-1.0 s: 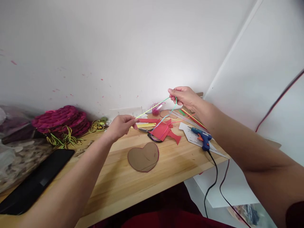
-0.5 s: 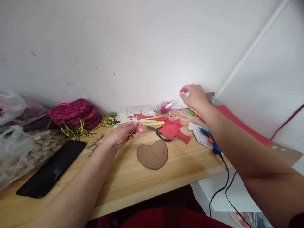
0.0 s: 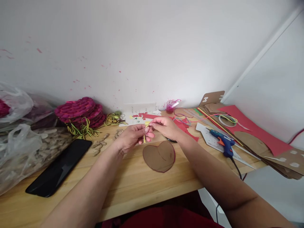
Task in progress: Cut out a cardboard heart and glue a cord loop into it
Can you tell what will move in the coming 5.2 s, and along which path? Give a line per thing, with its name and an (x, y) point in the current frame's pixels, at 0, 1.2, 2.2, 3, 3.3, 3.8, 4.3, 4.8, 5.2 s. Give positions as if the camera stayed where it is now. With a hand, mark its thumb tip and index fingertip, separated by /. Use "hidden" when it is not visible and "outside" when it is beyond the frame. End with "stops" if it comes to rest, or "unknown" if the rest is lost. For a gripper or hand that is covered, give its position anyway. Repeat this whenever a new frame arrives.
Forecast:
black-handled scissors: (166, 133) (166, 133) (166, 133) (166, 133) (166, 133) (166, 133) (164, 131) (159, 131) (154, 134)
red paper scrap with curved cutouts: (183, 129) (183, 129) (183, 129) (176, 133) (175, 129) (179, 128) (186, 125) stops
left hand: (152, 128)/(151, 132) (146, 125)/(144, 119) (148, 126)/(146, 119) (145, 123)/(141, 117) (140, 119)/(134, 114) (138, 118)/(133, 113) (136, 117)/(131, 112) (137, 117)/(132, 112) (134, 115)/(129, 110)
right hand: (149, 124)/(147, 126) (148, 132)/(150, 138) (146, 132)/(150, 139) (166, 126)/(168, 125) (172, 135)/(172, 128) (179, 125)/(177, 125) (170, 133)/(168, 130) (166, 134)/(165, 131) (155, 138)/(160, 137)

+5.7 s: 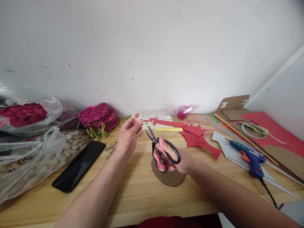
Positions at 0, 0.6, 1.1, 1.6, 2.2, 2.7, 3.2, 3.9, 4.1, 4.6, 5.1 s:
long multicolored neon cord: (195, 121) (195, 121) (196, 122) (196, 122) (196, 122) (196, 123) (197, 123) (205, 122) (215, 115) (243, 108) (245, 120)
short neon yellow cord piece: hidden hidden (141, 121) (141, 123) (152, 132) (154, 135) (154, 136) (154, 137) (155, 137) (154, 137) (153, 135)
black-handled scissors: (158, 146) (161, 141) (165, 138) (172, 141) (172, 144) stops
left hand: (144, 122)/(138, 115) (150, 126)/(145, 117) (150, 125)/(144, 117) (149, 126)/(145, 119) (159, 137)/(155, 130) (160, 140)/(159, 133) (160, 141)/(159, 135) (161, 142)/(159, 135) (161, 142)/(159, 135) (160, 141)/(159, 135) (159, 140)/(156, 134)
right hand: (160, 137)/(158, 159) (168, 129)/(160, 155) (166, 130)/(164, 149) (175, 145)/(178, 145) (189, 128)/(194, 128) (191, 125)/(193, 130) (203, 131)/(197, 130) (212, 123)/(208, 122) (220, 112)/(220, 112) (255, 97)/(253, 96) (193, 123)/(193, 125)

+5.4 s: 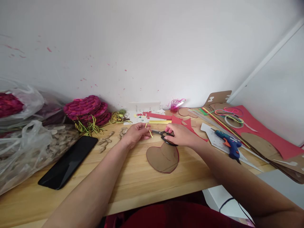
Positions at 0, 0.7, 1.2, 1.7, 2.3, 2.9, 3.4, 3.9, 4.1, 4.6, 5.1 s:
black-handled scissors: (164, 136) (166, 127) stops
yellow and brown yarn strands: (118, 117) (118, 117) (118, 117) (123, 115) (118, 111) (113, 105) (119, 102) (132, 113) (131, 113) (118, 114) (106, 111)
left hand: (151, 128)/(150, 127) (148, 126)/(149, 128) (111, 119)/(112, 120) (128, 120)/(130, 121) (129, 120)/(130, 122) (107, 84)/(105, 85) (116, 82)/(113, 89) (134, 103)/(130, 105) (130, 102)/(128, 105) (113, 104)/(109, 107) (92, 97)/(89, 102)
right hand: (167, 137)/(167, 133) (169, 129)/(170, 127) (170, 129)/(170, 127) (169, 128)/(169, 126) (169, 128)/(169, 127) (169, 128)/(169, 126) (170, 121)/(170, 121) (134, 128)/(139, 119) (131, 124)/(132, 123) (133, 122)/(133, 123) (141, 115)/(139, 116)

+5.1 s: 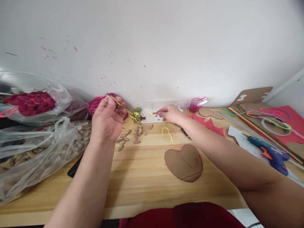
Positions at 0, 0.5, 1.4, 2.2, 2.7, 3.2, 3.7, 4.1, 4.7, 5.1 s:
yellow and brown yarn strands: (127, 111) (123, 110) (152, 117) (152, 120) (153, 120) stops
left hand: (114, 96)/(112, 101) (118, 103)/(116, 102) (152, 117)/(152, 119) (154, 120)/(153, 119) (153, 120)/(152, 121) (153, 120)/(153, 120) (154, 120)/(152, 121) stops
right hand: (158, 114)/(156, 115) (160, 111)/(158, 113) (152, 121)/(154, 126) (152, 122)/(153, 129) (153, 120)/(154, 125) (153, 124)/(152, 128) (155, 124)/(154, 128) (156, 120)/(155, 123) (156, 121)/(155, 129) (156, 123)/(156, 130)

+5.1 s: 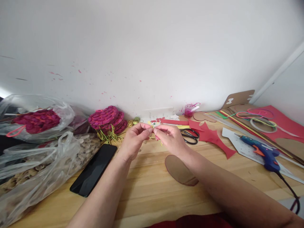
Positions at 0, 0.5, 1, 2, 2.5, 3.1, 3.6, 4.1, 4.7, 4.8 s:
left hand: (153, 128)/(151, 129) (154, 129)/(151, 130) (153, 131)/(153, 125) (154, 133)/(153, 129) (153, 135)/(150, 133) (151, 135)/(151, 131) (151, 134)/(150, 134) (150, 132)/(148, 132) (149, 138)/(150, 129) (150, 140)/(151, 130)
right hand: (154, 130)/(155, 137) (154, 129)/(154, 137) (152, 131)/(153, 138) (153, 132)/(154, 141) (150, 134)/(153, 142) stops

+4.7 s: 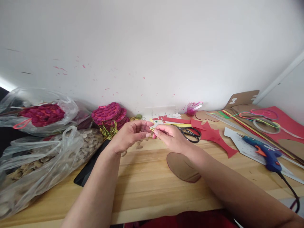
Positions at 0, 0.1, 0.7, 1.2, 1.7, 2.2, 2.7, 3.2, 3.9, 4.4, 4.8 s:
yellow and brown yarn strands: (152, 129) (152, 129) (152, 131) (136, 119) (153, 127) (150, 130) (150, 130) (151, 130) (152, 129) (153, 127) (153, 130)
left hand: (152, 135)/(153, 125) (153, 137)/(154, 126) (155, 132)/(152, 134) (119, 109)/(116, 111) (152, 126)/(151, 127) (142, 117)/(147, 123) (148, 122)/(149, 122) (149, 121)/(150, 127) (152, 123)/(155, 138) (148, 123)/(147, 137) (147, 121)/(150, 122)
right hand: (154, 130)/(154, 138) (154, 130)/(155, 138) (153, 133)/(154, 141) (156, 130)/(156, 135) (153, 130)/(149, 125) (156, 127)/(156, 131) (157, 130)/(156, 132) (157, 128)/(156, 131) (156, 130)/(153, 131) (160, 124)/(158, 126) (159, 126)/(156, 127)

